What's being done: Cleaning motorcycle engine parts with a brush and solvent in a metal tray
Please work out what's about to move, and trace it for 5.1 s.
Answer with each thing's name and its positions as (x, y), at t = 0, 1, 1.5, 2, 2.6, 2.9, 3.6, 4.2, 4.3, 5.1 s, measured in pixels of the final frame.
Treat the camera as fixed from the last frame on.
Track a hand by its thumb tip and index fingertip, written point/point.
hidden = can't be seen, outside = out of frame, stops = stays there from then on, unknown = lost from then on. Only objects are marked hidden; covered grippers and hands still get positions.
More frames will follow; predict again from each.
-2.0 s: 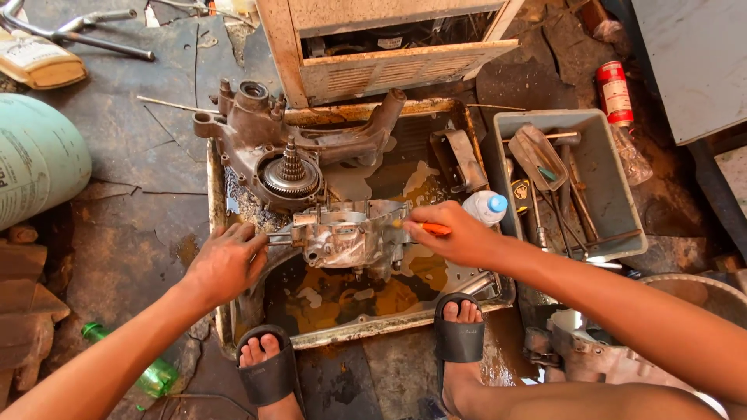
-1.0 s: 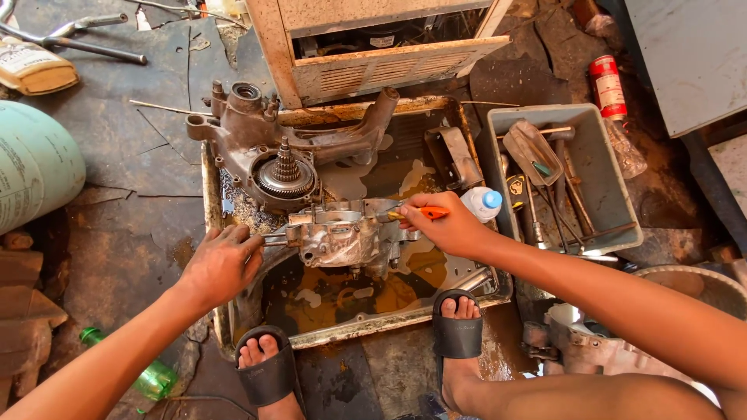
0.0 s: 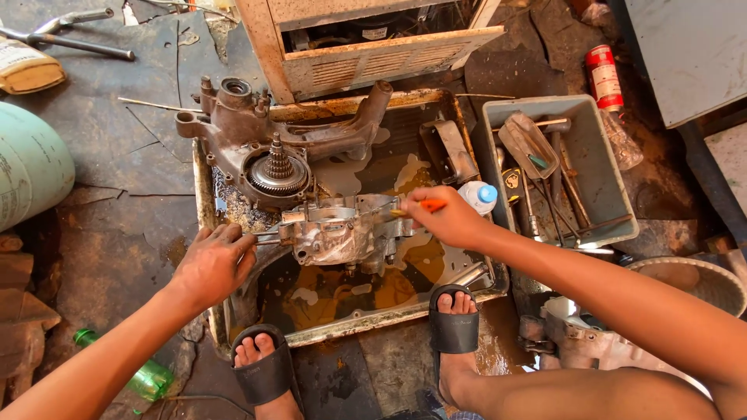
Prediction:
orange-handled brush: (416, 208) (343, 235) (306, 208) (308, 244) (285, 264) (285, 256) (298, 270) (283, 268) (286, 270) (290, 267)
silver crankcase half with long studs: (340, 233) (331, 239) (333, 242) (325, 239) (334, 228) (331, 238) stops
left hand: (254, 253)/(249, 251) (254, 251)/(254, 252) (253, 256)/(248, 252) (248, 260)/(249, 248) (243, 257)/(243, 245) (239, 260)/(242, 249) stops
right hand: (405, 209)/(402, 215) (327, 243)/(328, 245) (293, 216)/(304, 223) (297, 245)/(308, 245) (288, 279)/(295, 272) (277, 261)/(301, 254) (311, 297)/(310, 284) (291, 300)/(290, 286) (293, 306)/(295, 290) (292, 305)/(301, 290)

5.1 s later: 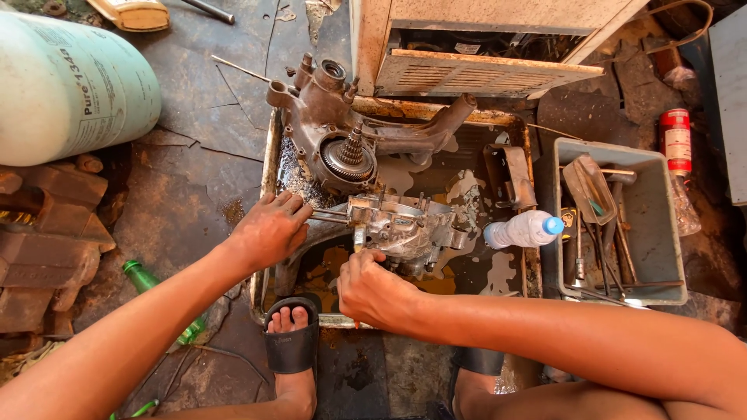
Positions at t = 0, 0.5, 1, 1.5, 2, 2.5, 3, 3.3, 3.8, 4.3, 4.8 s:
orange-handled brush: (360, 249) (350, 249) (357, 242) (375, 247) (384, 250) (417, 219) (411, 243) (422, 261) (431, 251) (442, 254) (427, 272)
right hand: (355, 285)/(364, 272) (357, 287)/(358, 270) (365, 273)/(370, 265) (379, 271)/(378, 260) (376, 246)/(386, 246) (400, 224)/(405, 224) (400, 249)/(410, 247) (408, 267)/(414, 271) (421, 250)/(430, 256) (430, 253)/(440, 255) (406, 271)/(423, 268)

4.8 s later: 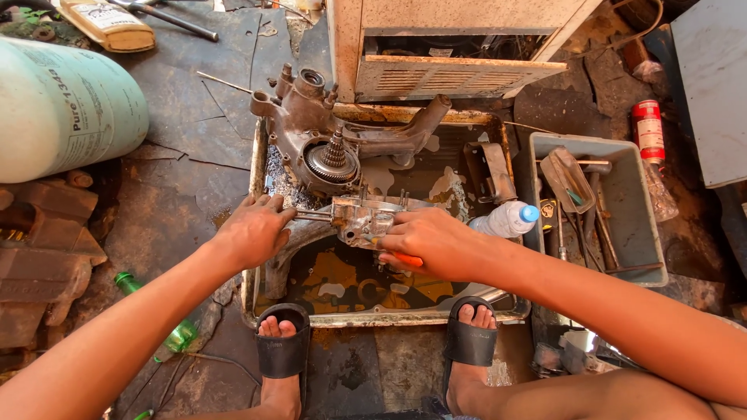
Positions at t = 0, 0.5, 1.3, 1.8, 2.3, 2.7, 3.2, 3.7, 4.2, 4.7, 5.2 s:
orange-handled brush: (404, 258) (369, 245) (368, 261) (364, 249) (327, 240) (318, 241) (309, 234) (315, 229) (318, 203) (318, 209) (301, 245)
silver crankcase half with long studs: (377, 225) (373, 218) (378, 218) (379, 213) (389, 241) (384, 240) (382, 245) (384, 248) (382, 245) (384, 247) (381, 218)
right hand: (383, 258)/(400, 255) (362, 243)/(372, 250) (362, 253)/(374, 257) (355, 254)/(362, 255) (321, 260)/(320, 257) (324, 247)/(328, 253) (322, 249)/(328, 249) (327, 241)/(335, 240) (331, 212)/(337, 212) (329, 217)/(328, 220) (307, 249)/(312, 247)

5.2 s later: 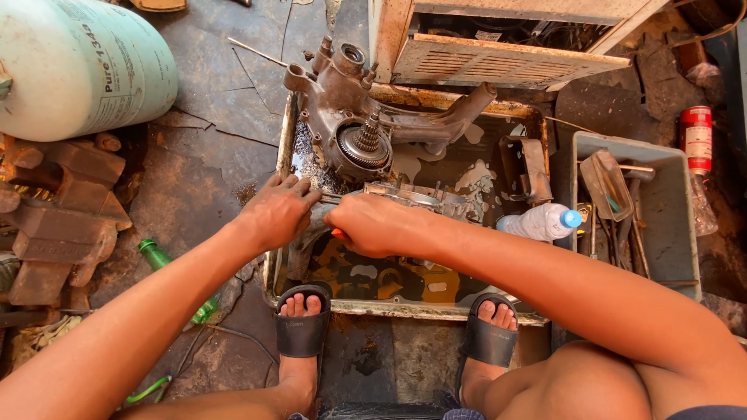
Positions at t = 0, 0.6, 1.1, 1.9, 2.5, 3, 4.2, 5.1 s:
orange-handled brush: (337, 232) (315, 225) (317, 247) (367, 239) (358, 239) (361, 240) (361, 233) (362, 232)
left hand: (306, 216)/(321, 198) (304, 206)/(301, 191) (300, 205)/(297, 195) (304, 207)/(300, 200) (308, 203)/(308, 201) stops
right hand: (344, 237)/(348, 236) (326, 229)/(331, 225) (317, 252)/(330, 241) (355, 279)/(360, 270) (342, 274)/(346, 264) (354, 287)/(357, 276) (353, 272)/(355, 268) (354, 274)/(353, 269)

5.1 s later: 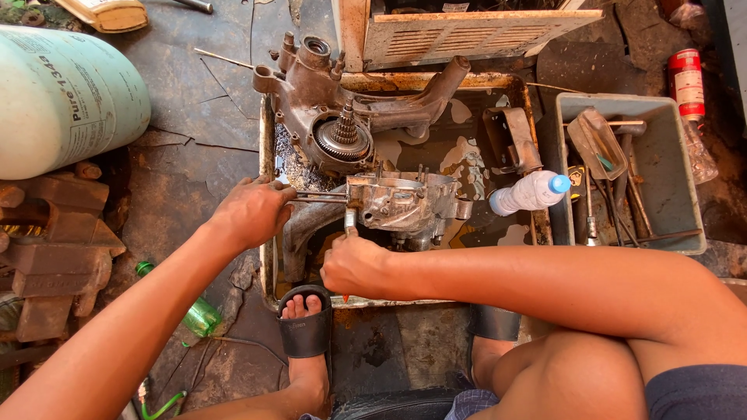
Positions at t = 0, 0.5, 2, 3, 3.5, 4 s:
orange-handled brush: (350, 228) (352, 233) (332, 223) (441, 238) (471, 242) (433, 266)
left hand: (287, 208)/(294, 204) (289, 207)/(291, 204) (287, 209)/(291, 204) (290, 215)/(287, 204) (312, 213)/(300, 204) (313, 210)/(302, 204)
right hand: (347, 270)/(346, 265) (347, 277)/(349, 277) (327, 232)/(328, 243) (437, 243)/(447, 248) (452, 248)/(455, 249) (440, 271)/(427, 263)

